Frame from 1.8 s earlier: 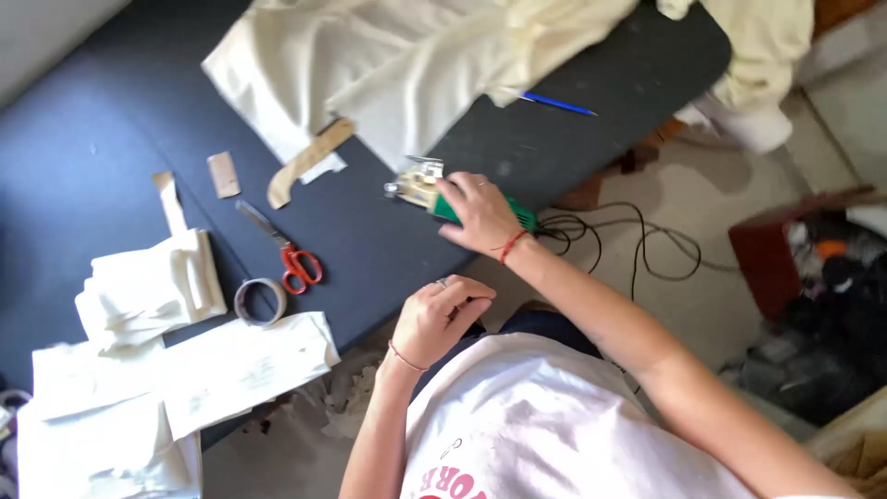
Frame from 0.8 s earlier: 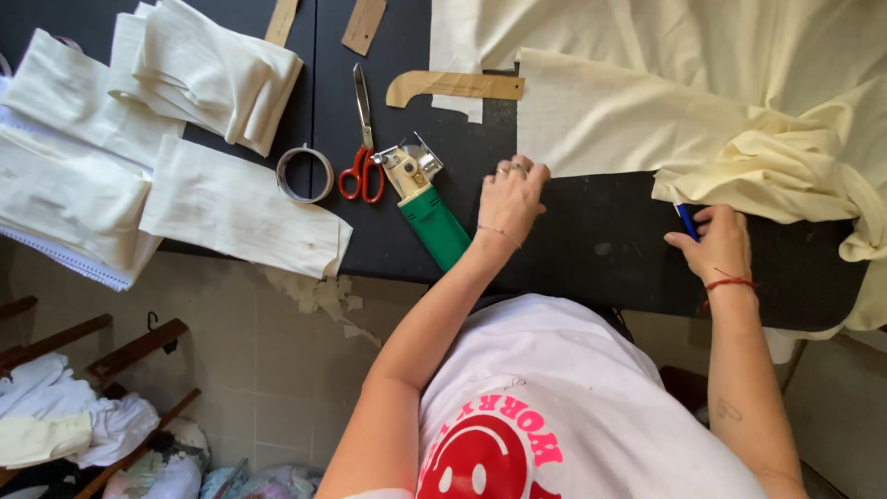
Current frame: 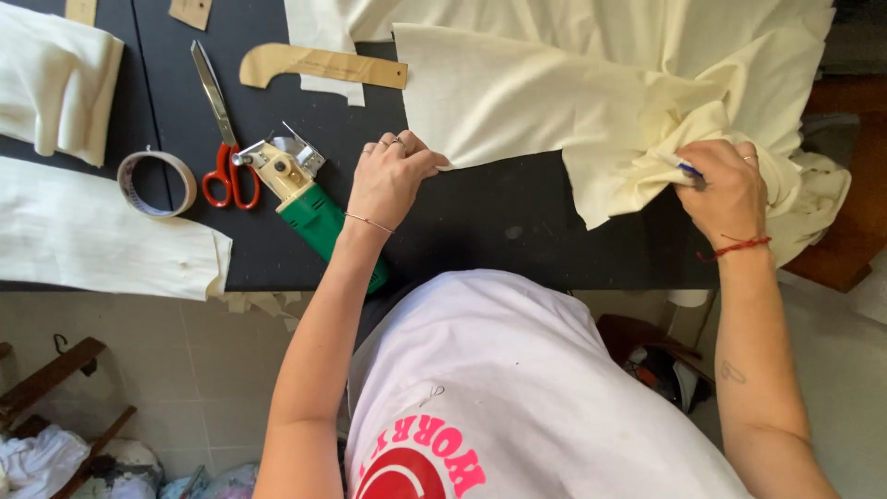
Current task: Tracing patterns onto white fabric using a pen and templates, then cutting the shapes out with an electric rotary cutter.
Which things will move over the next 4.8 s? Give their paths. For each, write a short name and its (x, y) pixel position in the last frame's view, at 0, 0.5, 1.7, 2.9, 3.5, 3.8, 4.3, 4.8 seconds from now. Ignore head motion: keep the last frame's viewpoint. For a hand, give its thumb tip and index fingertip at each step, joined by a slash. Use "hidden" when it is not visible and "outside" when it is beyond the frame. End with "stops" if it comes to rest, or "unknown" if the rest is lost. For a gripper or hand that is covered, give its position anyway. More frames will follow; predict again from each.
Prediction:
blue pen with white cap: (689, 171) (710, 249) (724, 39) (429, 99) (539, 121) (523, 123) (609, 124) (631, 157)
curved cardboard template: (323, 64) (323, 64) (323, 64) (372, 66) (481, 140) (467, 140) (497, 76) (497, 76)
large cream fabric sheet: (610, 90) (585, 139) (569, 73) (573, 82) (573, 82) (573, 82) (587, 74) (595, 91)
left hand: (434, 160)/(439, 163) (430, 215)/(432, 223) (408, 111)/(407, 117) (362, 68)/(340, 61) (434, 150)/(429, 128) (492, 204)/(490, 158) (414, 173)/(401, 160) (415, 173)/(396, 176)
right hand: (691, 176)/(677, 161) (734, 264)/(695, 253) (730, 54)/(714, 44) (440, 107)/(446, 74) (519, 127)/(531, 119) (509, 128)/(518, 124) (593, 141)/(602, 130) (614, 159)/(625, 165)

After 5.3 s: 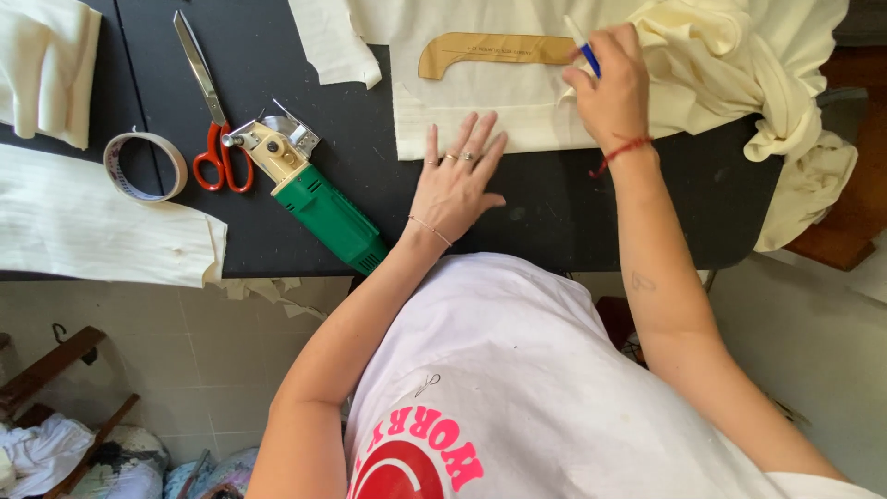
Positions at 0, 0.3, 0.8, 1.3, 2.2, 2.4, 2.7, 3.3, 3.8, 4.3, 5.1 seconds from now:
blue pen with white cap: (590, 58) (561, 49) (548, 168) (558, 107) (550, 106) (549, 107) (548, 107) (644, 74) (440, 116) (527, 107) (583, 170)
curved cardboard template: (499, 49) (472, 51) (496, 206) (479, 124) (475, 128) (477, 127) (476, 128) (467, 133) stops
left hand: (502, 202)/(505, 134) (460, 196)/(413, 121) (455, 163)/(480, 121) (416, 138)/(416, 128) (493, 207)/(482, 140) (493, 209)/(483, 139) (493, 206)/(479, 136) (496, 206)/(479, 134) (491, 210)/(472, 147) (494, 211)/(482, 137) (507, 212)/(534, 123)
right hand: (570, 69)/(575, 58) (543, 56)/(545, 60) (511, 185)/(509, 189) (535, 117)/(533, 117) (527, 113)/(528, 113) (527, 113)/(527, 113) (525, 114)/(526, 112) (661, 59)/(616, 79) (422, 135)/(421, 134) (502, 112)/(504, 104) (567, 153)/(571, 152)

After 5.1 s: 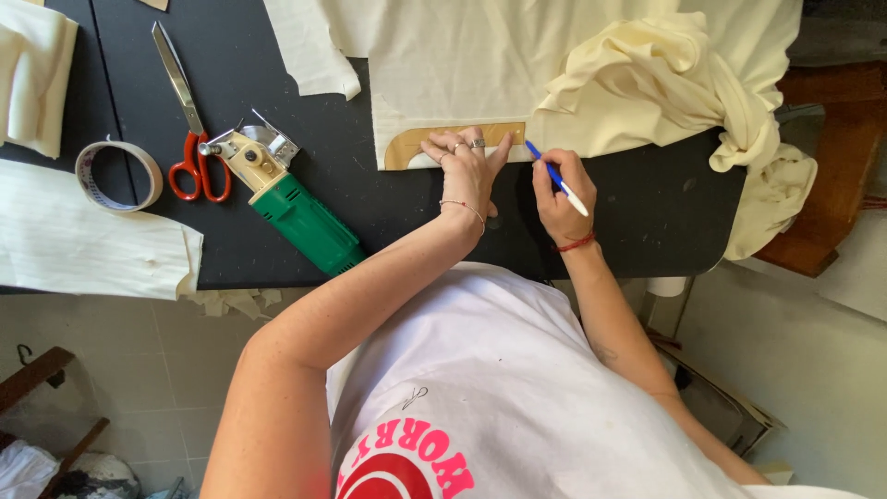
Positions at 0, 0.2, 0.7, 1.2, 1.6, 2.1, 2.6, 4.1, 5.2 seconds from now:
green electric rotary cutter: (280, 197) (280, 197) (280, 197) (280, 197) (280, 197) (280, 197) (280, 197) (280, 197) (487, 231)
blue pen with white cap: (557, 177) (583, 165) (452, 141) (461, 139) (514, 124) (602, 151) (595, 175) stops
curved cardboard template: (455, 136) (455, 136) (455, 136) (455, 136) (455, 136) (464, 133) (652, 267) hidden hidden
left hand: (486, 221)/(510, 134) (476, 162)/(467, 131) (397, 159)/(432, 100) (393, 159)/(435, 102) (381, 158)/(435, 105) (403, 153)/(421, 123) (578, 277)/(563, 271) (647, 470)/(652, 459) (347, 266)/(348, 263)
right hand: (541, 161)/(545, 160) (561, 147)/(560, 146) (426, 158)/(427, 155) (436, 157)/(435, 151) (486, 138)/(490, 135) (578, 153)/(585, 178) (579, 283)/(605, 258) (543, 340)/(568, 323) (457, 252)/(476, 234)

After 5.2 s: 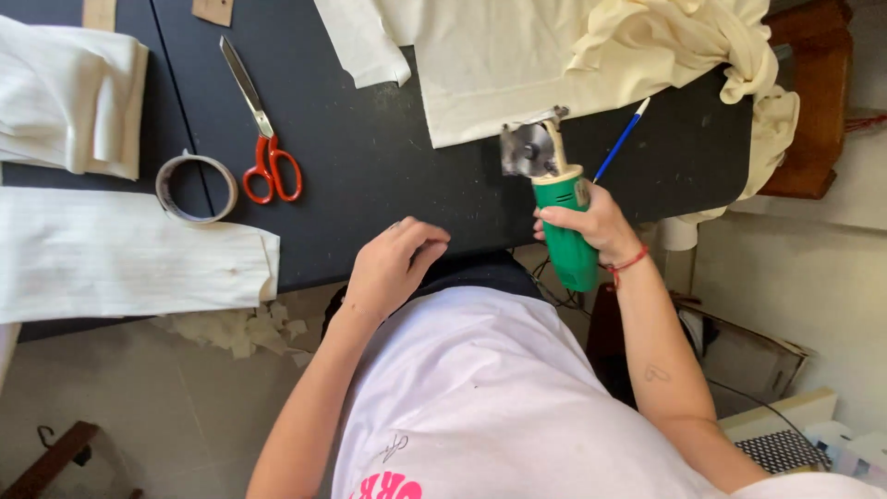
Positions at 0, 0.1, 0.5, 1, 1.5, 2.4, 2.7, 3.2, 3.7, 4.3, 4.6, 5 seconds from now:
green electric rotary cutter: (559, 194) (588, 193) (596, 166) (596, 140) (622, 110) (587, 62) (559, 65) (525, 65) (501, 62) (483, 65) (472, 73) (462, 97)
curved cream fabric strip: hidden hidden hidden hidden hidden hidden hidden hidden (494, 122) (488, 137) (487, 144) (494, 148)
left hand: (444, 246)/(443, 243) (476, 212)/(478, 200) (546, 157)/(554, 113) (542, 157)/(552, 116) (542, 157)/(550, 118) (541, 161)/(543, 123) (541, 158)/(544, 124) (536, 155)/(543, 131) (536, 169)/(542, 145) (528, 186)/(531, 173) (522, 195)/(527, 182) (521, 197)/(527, 185)
right hand: (539, 215)/(548, 199) (549, 218)/(569, 204) (566, 176)/(592, 168) (566, 146)/(591, 143) (606, 138)/(623, 107) (602, 89)/(580, 55) (573, 95)/(551, 57) (542, 97)/(515, 56) (525, 87)/(495, 55) (509, 89)/(476, 59) (499, 92)/(467, 66) (485, 112)/(451, 93)

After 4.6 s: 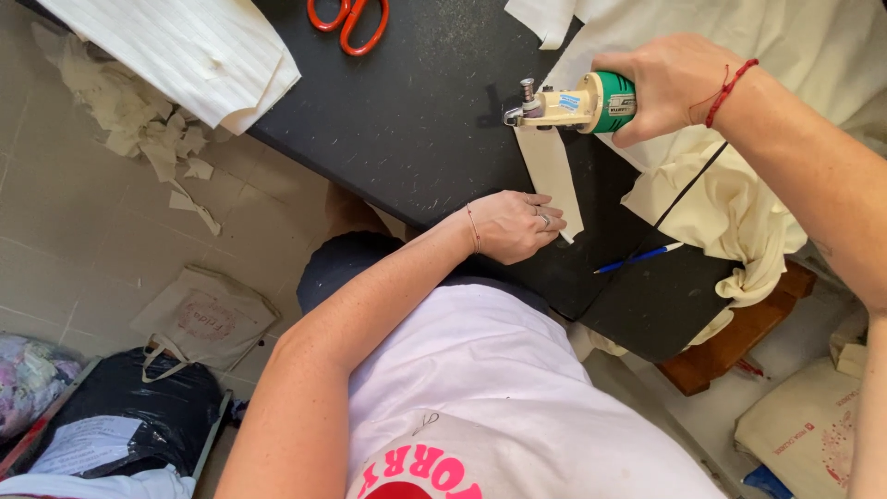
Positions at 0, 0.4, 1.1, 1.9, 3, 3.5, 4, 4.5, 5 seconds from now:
green electric rotary cutter: (606, 103) (583, 115) (615, 306) (611, 268) (604, 238) (602, 234) (598, 233) (595, 217) (592, 194)
left hand: (545, 240)/(555, 233) (541, 242)/(550, 234) (538, 236)/(553, 230) (538, 235)/(551, 230) (531, 125)/(521, 133) (533, 117)/(527, 122) (530, 119)/(533, 121) (512, 107)/(532, 113) (514, 95)/(532, 100)
right hand: (616, 141)/(610, 93) (594, 148)/(582, 103) (597, 329)/(614, 301) (588, 292)/(608, 260) (587, 264)/(603, 239) (585, 262)/(598, 230) (582, 261)/(596, 231) (578, 246)/(598, 223) (580, 227)/(593, 194)

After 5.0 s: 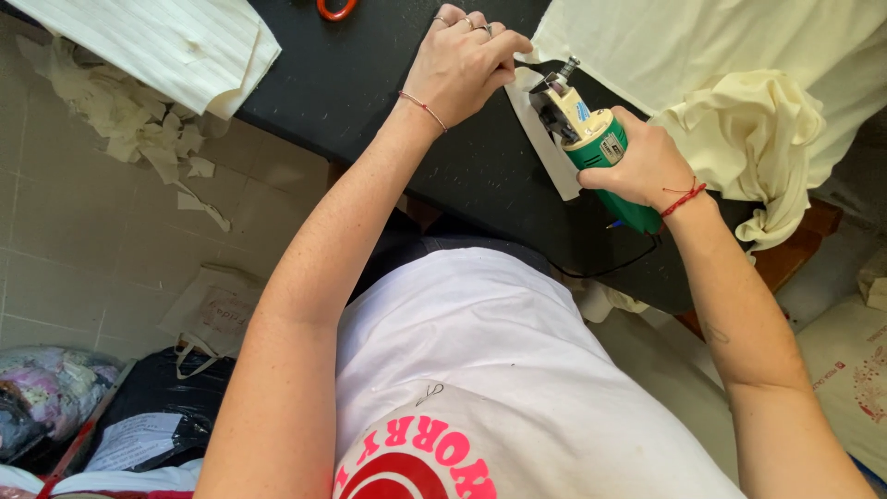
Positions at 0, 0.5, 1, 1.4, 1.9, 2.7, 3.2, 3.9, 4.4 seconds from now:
green electric rotary cutter: (596, 143) (596, 125) (594, 116) (587, 111) (580, 110) (604, 180) (658, 213) (672, 180) (570, 131)
large cream fabric sheet: (707, 76) (707, 76) (707, 76) (707, 76) (707, 76) (707, 76) (767, 48) (839, 14) (764, 48)
curved cream fabric strip: (539, 114) (553, 138) (557, 145) (558, 141) (558, 142) (554, 86) (643, 107) (643, 107) hidden
thin cream fabric scrap: hidden hidden hidden hidden hidden hidden hidden (467, 83) (454, 135)
left hand: (504, 44)/(523, 46) (501, 57)/(520, 34) (500, 62)/(505, 45) (503, 68)/(503, 48) (495, 63)/(501, 49) (509, 62)/(504, 43) (573, 87)/(585, 60) (449, 85)/(430, 85) (458, 148)/(441, 144)
right hand: (585, 178)/(597, 143) (588, 168)/(592, 124) (589, 158)/(591, 110) (590, 152)/(592, 106) (583, 151)/(586, 103) (594, 220)/(595, 167) (634, 221)/(643, 215) (636, 185)/(675, 162) (537, 162)/(573, 135)

